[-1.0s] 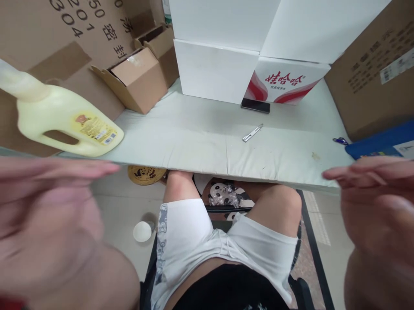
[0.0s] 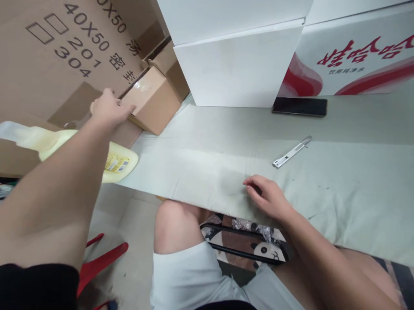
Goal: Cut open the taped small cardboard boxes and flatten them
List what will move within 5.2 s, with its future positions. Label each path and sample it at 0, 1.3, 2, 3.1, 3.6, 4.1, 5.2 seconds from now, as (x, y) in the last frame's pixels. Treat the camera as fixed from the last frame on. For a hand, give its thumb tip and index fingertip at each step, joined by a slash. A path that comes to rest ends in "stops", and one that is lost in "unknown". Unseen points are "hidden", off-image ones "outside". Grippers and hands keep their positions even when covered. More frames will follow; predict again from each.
small taped cardboard box: (150, 99) (231, 154) (249, 182) (235, 154) (240, 157) (209, 117) (241, 140)
left hand: (139, 107)/(114, 94) (185, 169)/(193, 167) (162, 169)/(177, 186) (213, 153)/(194, 122) (221, 183)/(223, 149) (183, 137)/(197, 136) (235, 184)/(238, 155)
right hand: (248, 188)/(244, 188) (311, 148)/(300, 149) (313, 174)/(276, 151) (282, 155)/(297, 126) (278, 152)/(271, 152) (284, 145)/(276, 139) (280, 161)/(281, 157)

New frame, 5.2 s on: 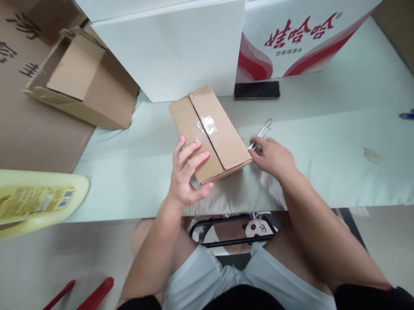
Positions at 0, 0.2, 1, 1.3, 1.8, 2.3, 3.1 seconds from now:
small taped cardboard box: (210, 135) (212, 136) (214, 136) (214, 136) (210, 136) (211, 135) (199, 167)
silver utility knife: (261, 134) (261, 128) (257, 121) (245, 129) (228, 142) (298, 97) hidden
left hand: (213, 186)/(208, 155) (215, 181)/(211, 154) (219, 181)/(215, 153) (220, 181)/(215, 153) (220, 181)/(216, 154) (218, 184)/(204, 151) (126, 146)/(134, 158)
right hand: (251, 149)/(251, 144) (258, 146)/(257, 142) (260, 126)/(271, 112) (251, 139)/(249, 131) (223, 159)/(221, 149) (278, 142)/(268, 132) (257, 149)/(234, 140)

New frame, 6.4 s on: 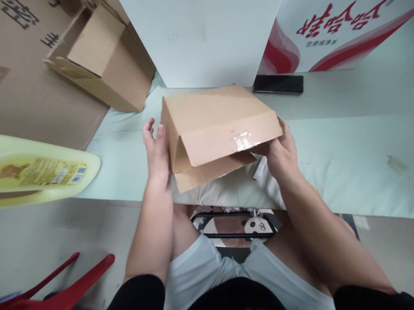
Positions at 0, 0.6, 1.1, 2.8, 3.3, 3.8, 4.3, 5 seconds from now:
small taped cardboard box: (220, 133) (219, 117) (245, 113) hidden outside (409, 6) stops
right hand: (265, 127)/(265, 115) (257, 135)/(258, 114) (296, 124)/(278, 125) unknown

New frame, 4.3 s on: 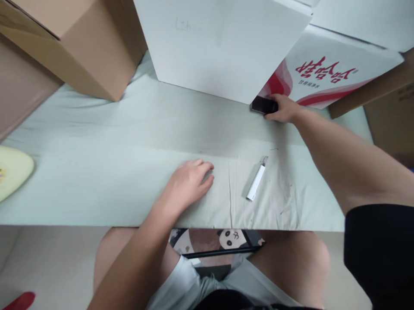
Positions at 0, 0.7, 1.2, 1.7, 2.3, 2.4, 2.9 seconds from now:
small open cardboard box: (81, 43) (81, 43) (81, 43) (81, 43) (5, 70) (92, 133) (198, 185)
left hand: (209, 175)/(212, 172) (209, 178)/(211, 175) (195, 171)/(202, 164) (96, 165)/(95, 166) outside outside unknown
right hand: (263, 119)/(265, 101) (264, 114)/(267, 96) (240, 158)/(231, 155) (103, 99)/(77, 89) (130, 124)/(98, 115) (197, 186)/(158, 193) (266, 217)/(256, 226)

